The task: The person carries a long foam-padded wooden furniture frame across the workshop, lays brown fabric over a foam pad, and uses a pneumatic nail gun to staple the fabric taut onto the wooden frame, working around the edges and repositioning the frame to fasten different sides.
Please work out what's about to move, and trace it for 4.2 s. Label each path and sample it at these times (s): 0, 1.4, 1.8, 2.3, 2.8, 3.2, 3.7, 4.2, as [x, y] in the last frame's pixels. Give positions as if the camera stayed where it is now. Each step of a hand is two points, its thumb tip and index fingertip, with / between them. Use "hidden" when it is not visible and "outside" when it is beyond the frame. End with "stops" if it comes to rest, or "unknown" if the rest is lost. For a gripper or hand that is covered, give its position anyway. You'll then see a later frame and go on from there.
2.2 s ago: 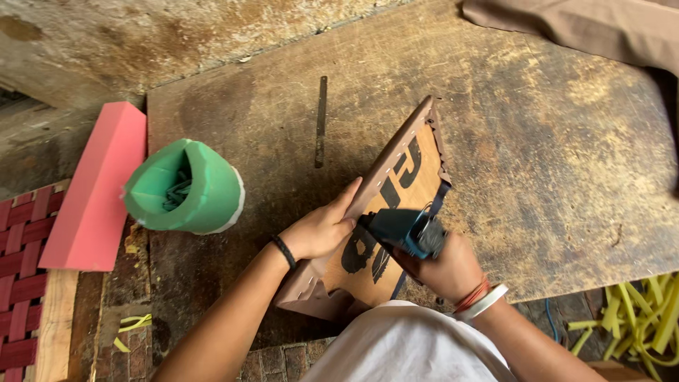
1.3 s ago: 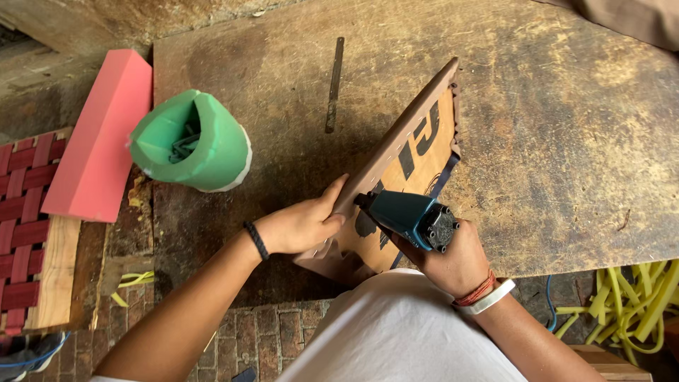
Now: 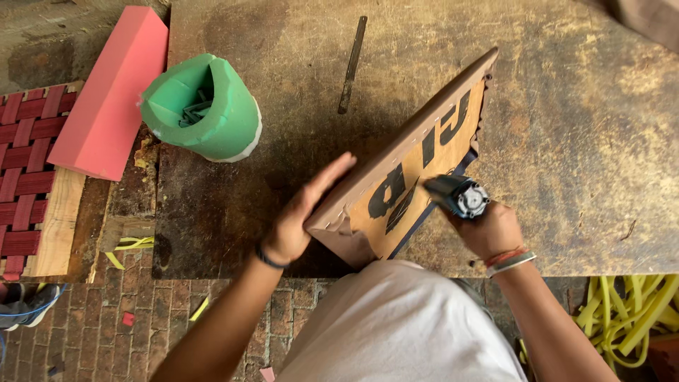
trapezoid wooden panel upholstered in brown fabric: [408, 175] [389, 167] [384, 173] [370, 172] [390, 176] [387, 164] [384, 173] [380, 179]
blue pneumatic staple gun: [456, 197] [540, 191] [540, 191] [540, 191] [520, 217] [535, 106] [569, 37] [482, 147]
left hand: [318, 202]/[344, 162] [400, 122]/[402, 92] [427, 54]/[446, 36] [416, 73]/[427, 27] [432, 79]/[443, 20] [431, 77]/[442, 14] [425, 92]/[439, 14] [373, 110]/[390, 125]
right hand: [450, 220]/[469, 216] [440, 112]/[456, 89] [417, 94]/[435, 78] [429, 63]/[421, 68] [479, 243]/[510, 213] [483, 151]/[492, 129] [468, 112]/[474, 86] [443, 179]/[453, 178]

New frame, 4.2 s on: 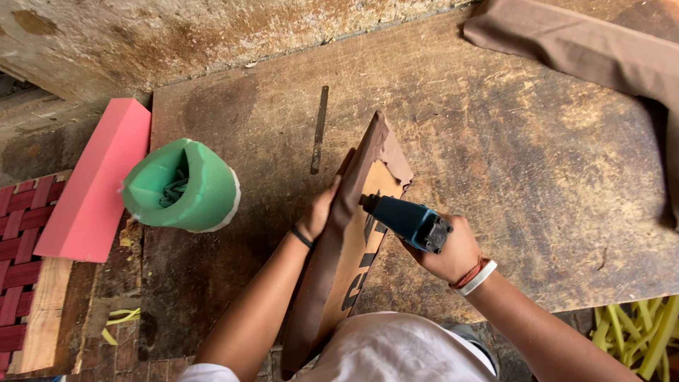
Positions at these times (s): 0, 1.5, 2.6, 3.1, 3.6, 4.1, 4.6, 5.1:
trapezoid wooden panel upholstered in brown fabric: [352, 233] [360, 226] [363, 222] [355, 232] [356, 237] [374, 204] [373, 204] [375, 192]
blue pneumatic staple gun: [408, 222] [382, 276] [372, 325] [380, 290] [384, 299] [451, 263] stops
left hand: [336, 172]/[357, 181] [335, 244]/[328, 206] [313, 268]/[325, 240] [334, 294]/[315, 245] [332, 305]/[311, 248] [350, 305]/[328, 252] [344, 288]/[325, 259] [338, 274]/[323, 245]
right hand: [403, 235]/[413, 231] [386, 287]/[396, 267] [385, 333]/[388, 305] [378, 303]/[392, 283] [389, 309]/[405, 293] [388, 274]/[388, 260] [346, 290]/[340, 282] [374, 267]/[375, 263]

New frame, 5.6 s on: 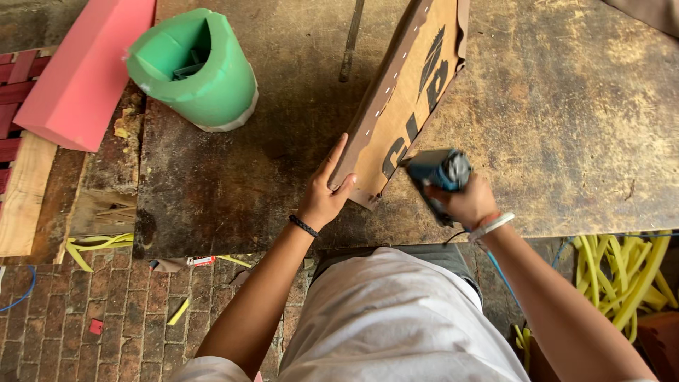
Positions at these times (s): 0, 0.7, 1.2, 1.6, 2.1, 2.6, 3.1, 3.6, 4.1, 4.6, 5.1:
trapezoid wooden panel upholstered in brown fabric: [408, 95] [406, 97] [410, 101] [448, 69] [455, 150] [414, 160] [394, 141] outside [366, 4] stops
blue pneumatic staple gun: [439, 175] [394, 198] [407, 196] [507, 172] [614, 160] [617, 166] [617, 166] [617, 166] [618, 176] [644, 142] [644, 142]
L-shaped brown fabric with dark backing: [649, 13] [649, 13] [649, 13] [649, 13] [649, 13] [649, 13] [649, 13] [649, 13] [649, 13] outside outside
left hand: [355, 176]/[343, 135] [355, 182]/[345, 134] [357, 189]/[346, 143] [362, 193]/[362, 156] [368, 243]/[395, 224] [364, 231]/[330, 218] [314, 149]/[305, 158] [309, 58]/[304, 49] [432, 148]/[430, 144] [539, 183]/[532, 179] [526, 185]/[516, 179]
right hand: [432, 192]/[443, 174] [389, 216]/[401, 209] [404, 216]/[419, 214] [500, 199]/[511, 170] [576, 166]/[575, 154] [469, 168]/[503, 133] [476, 132]/[481, 140] [443, 68]/[457, 61] [552, 210]/[577, 187] [639, 160]/outside [664, 141]/[672, 158]

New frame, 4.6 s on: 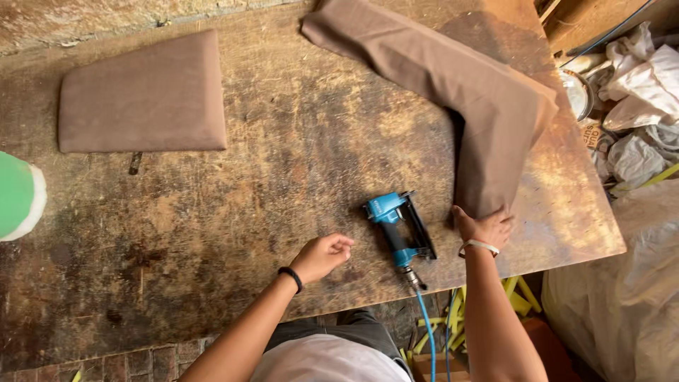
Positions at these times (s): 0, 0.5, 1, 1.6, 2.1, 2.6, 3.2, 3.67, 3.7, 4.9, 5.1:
L-shaped brown fabric with dark backing: [483, 95] [522, 90] [502, 107] [202, 170] [60, 227] [156, 239] [159, 236] [142, 237] [139, 239] [120, 281] [51, 261]
left hand: [348, 252]/[350, 244] [338, 255]/[338, 244] [336, 253]/[336, 244] [267, 262]/[271, 258] [172, 261]/[155, 250] [250, 203]/[232, 176] [210, 188]/[198, 176] [217, 182]/[209, 181] [216, 182]/[211, 182] [257, 242]/[254, 218] [233, 261]/[226, 234]
right hand: [451, 211]/[500, 205] [463, 196]/[484, 203] [486, 204]/[485, 232] [359, 208]/[376, 218] [344, 246]/[357, 239] [380, 276]/[389, 277] [371, 292]/[374, 290] [374, 293]/[376, 296] [373, 293]/[375, 293] [367, 314]/[385, 307] [325, 280]/[330, 266]

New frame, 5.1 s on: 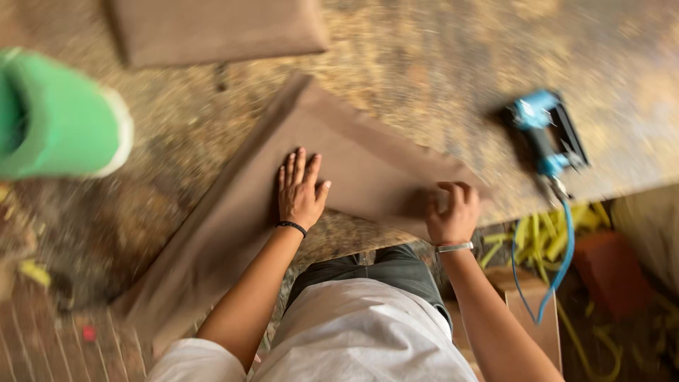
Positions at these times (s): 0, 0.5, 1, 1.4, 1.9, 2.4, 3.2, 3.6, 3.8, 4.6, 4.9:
L-shaped brown fabric with dark backing: [308, 154] [283, 145] [272, 147] [282, 142] [276, 140] [313, 146] [454, 132] [358, 218] [357, 222] [420, 129] [418, 124]
L-shaped foam-padded wooden board: hidden hidden hidden hidden hidden hidden [323, 90] [327, 180] [337, 184] [332, 179] [333, 175]
left hand: [326, 183]/[317, 154] [171, 278]/[141, 286] [133, 327]/[138, 326] [155, 318]/[166, 315] [117, 297]/[136, 291] [139, 284]/[161, 293] [23, 239]/[36, 208] [139, 230]/[126, 210] [156, 206]/[144, 191] [391, 163]/[375, 132] [401, 198]/[385, 141]
right hand: [431, 200]/[438, 184] [230, 204]/[215, 179] [232, 199]/[218, 171] [237, 197]/[224, 169] [235, 201]/[223, 172] [348, 167]/[366, 105] outside [420, 122]/[431, 92] [410, 175]/[439, 154] [399, 193]/[401, 201] [383, 178]/[390, 188]

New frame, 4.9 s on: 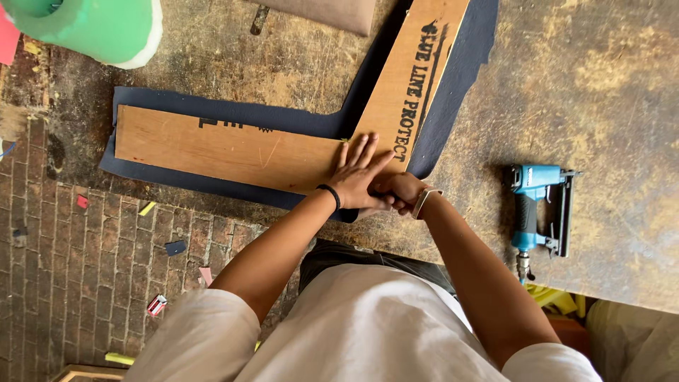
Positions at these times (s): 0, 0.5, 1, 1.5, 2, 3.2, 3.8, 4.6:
blue pneumatic staple gun: [540, 208] [543, 195] [463, 211] [408, 197] [330, 151] [289, 171] [289, 171] [348, 163]
L-shaped brown fabric with dark backing: [430, 149] [430, 150] [430, 151] [433, 142] [329, 190] [265, 116] [277, 126] [351, 131]
L-shaped foam-padded wooden board: [324, 164] [325, 167] [320, 165] [312, 160] [270, 156] stops
left hand: [384, 210]/[392, 151] [385, 180]/[395, 152] [386, 170]/[397, 149] [383, 162]/[392, 143] [186, 141]/[176, 138] [178, 116]/[187, 121] [178, 127]/[192, 132] [243, 127]/[246, 105]
right hand: [375, 185]/[378, 197] [504, 209]/[563, 189] [453, 231]/[458, 225] [407, 219]/[420, 215] [355, 179]/[352, 150] [157, 109]/[167, 127] [160, 113]/[173, 129] [367, 191]/[400, 173]

